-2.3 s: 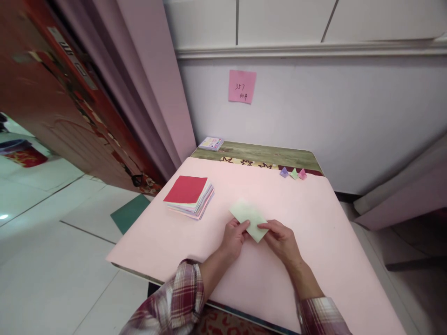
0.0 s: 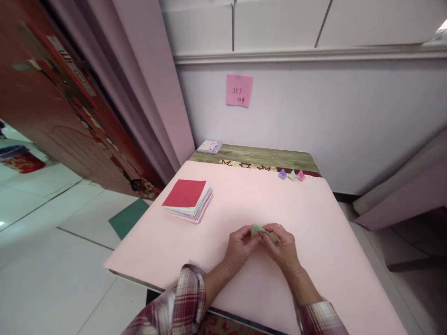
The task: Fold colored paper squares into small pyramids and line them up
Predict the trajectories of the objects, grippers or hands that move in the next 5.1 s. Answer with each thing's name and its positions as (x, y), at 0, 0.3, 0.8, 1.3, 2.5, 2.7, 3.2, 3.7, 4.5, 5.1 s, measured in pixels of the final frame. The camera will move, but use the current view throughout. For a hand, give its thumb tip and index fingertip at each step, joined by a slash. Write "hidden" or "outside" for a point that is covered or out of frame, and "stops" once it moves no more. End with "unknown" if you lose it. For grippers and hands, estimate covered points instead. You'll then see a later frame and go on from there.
light green origami paper: (260, 231) (254, 226) (256, 230) (251, 225) (254, 229) (257, 227) (255, 232) (258, 240) (261, 234) (257, 233)
left hand: (261, 237)/(262, 232) (247, 221)/(249, 223) (251, 227)/(252, 226) (252, 228)/(254, 226) (256, 235)/(256, 237) (254, 229)/(253, 232) (250, 226)/(252, 231) (256, 232)/(254, 238) (259, 223)/(259, 233) (259, 232)/(259, 227)
right hand: (263, 234)/(261, 232) (277, 224)/(273, 212) (262, 237)/(258, 234) (264, 228)/(265, 230) (260, 232)/(258, 233) (261, 231)/(260, 234) (267, 226)/(262, 231) (263, 231)/(260, 232) (264, 227)/(263, 231) (265, 231)/(261, 229)

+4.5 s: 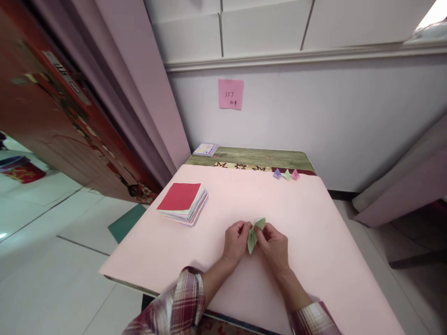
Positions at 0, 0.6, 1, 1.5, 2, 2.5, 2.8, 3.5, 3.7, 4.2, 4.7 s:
light green origami paper: (254, 234) (250, 233) (251, 231) (249, 232) (247, 235) (251, 232) (248, 225) (250, 228) (249, 229) (251, 219) (247, 210)
left hand: (252, 224)/(252, 234) (252, 233)/(252, 228) (249, 230)/(247, 224) (246, 231)/(246, 223) (247, 227)/(241, 222) (251, 229)/(246, 220) (247, 222)/(244, 222) (250, 224)/(246, 225) (245, 219)/(246, 223) (252, 223)/(250, 223) (244, 204)/(242, 206)
right hand: (256, 228)/(256, 231) (257, 232)/(254, 229) (263, 232)/(257, 225) (263, 232)/(255, 228) (262, 236)/(252, 226) (260, 225)/(259, 229) (256, 227)/(259, 232) (259, 224)/(259, 229) (259, 225)/(259, 229) (258, 226)/(260, 228) (263, 211)/(263, 212)

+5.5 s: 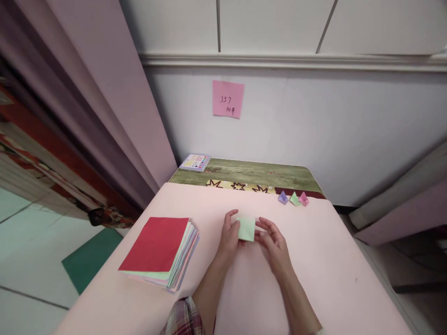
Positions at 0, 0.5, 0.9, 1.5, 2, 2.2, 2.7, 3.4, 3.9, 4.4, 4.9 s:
light green origami paper: (246, 228) (251, 239) (251, 236) (251, 236) (250, 224) (251, 225) (252, 225) (251, 224) (254, 230) (260, 230) (259, 229)
left hand: (241, 221)/(240, 213) (251, 227)/(251, 229) (248, 219)/(253, 227) (249, 221)/(252, 227) (251, 226)/(238, 206) (251, 226)/(244, 210) (252, 227)/(248, 212) (248, 222)/(247, 215) (252, 225)/(252, 220) (249, 221)/(252, 213) (250, 223)/(254, 220)
right hand: (262, 230)/(261, 219) (261, 233)/(258, 229) (262, 235)/(258, 229) (263, 230)/(260, 230) (258, 232)/(264, 219) (260, 233)/(264, 226) (261, 233)/(261, 230) (261, 234)/(257, 229) (262, 228)/(262, 227) stops

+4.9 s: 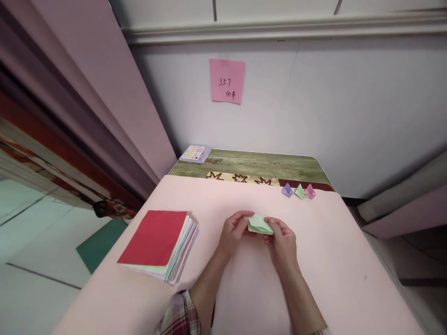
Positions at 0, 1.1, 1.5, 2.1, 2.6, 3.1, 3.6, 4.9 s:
light green origami paper: (260, 224) (252, 228) (253, 229) (256, 229) (255, 228) (258, 225) (256, 227) (246, 237)
left hand: (249, 218)/(254, 215) (247, 217)/(251, 220) (247, 216)/(253, 220) (253, 223)/(253, 221) (251, 220)/(253, 218) (252, 222)/(253, 217) (253, 223)/(250, 222) (241, 227)/(238, 229)
right hand: (270, 220)/(266, 220) (262, 227)/(260, 216) (265, 224)/(261, 222) (266, 222)/(263, 225) (259, 229)/(258, 220) (264, 227)/(264, 221) (265, 223)/(263, 224) (250, 247)/(250, 240)

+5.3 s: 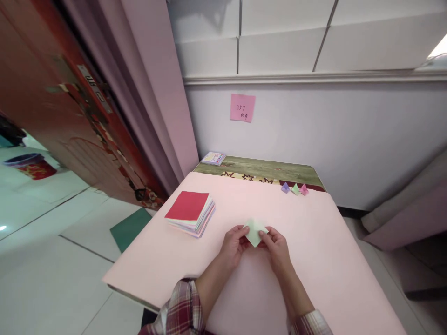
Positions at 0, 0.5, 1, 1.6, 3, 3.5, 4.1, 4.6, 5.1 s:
light green origami paper: (255, 233) (260, 242) (261, 241) (258, 239) (262, 239) (254, 242) (258, 234) (257, 242) (256, 238)
left hand: (250, 228)/(248, 229) (258, 243)/(255, 241) (262, 245)/(261, 240) (259, 240)/(258, 235) (257, 230)/(258, 236) (256, 235)/(252, 240) (254, 228)/(256, 234) (260, 241)/(256, 243) (258, 235)/(252, 241)
right hand: (261, 232)/(259, 232) (270, 234)/(267, 237) (268, 232)/(265, 227) (261, 236)/(258, 236) (264, 234)/(263, 240) (258, 239)/(259, 245) (266, 233)/(264, 237) (263, 236)/(262, 241) (263, 235)/(262, 241)

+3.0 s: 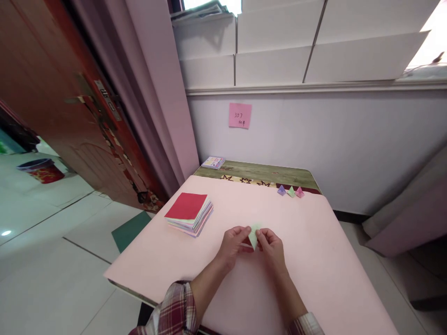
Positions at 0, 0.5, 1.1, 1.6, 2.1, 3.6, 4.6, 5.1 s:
light green origami paper: (254, 236) (247, 239) (251, 231) (250, 239) (249, 235) (251, 230) (247, 231) (250, 234)
left hand: (249, 227)/(251, 234) (249, 231)/(245, 238) (247, 225)/(250, 232) (252, 238)/(249, 241) (250, 232)/(246, 238) (250, 234)/(246, 233) (248, 230)/(249, 234) (245, 227)/(250, 229)

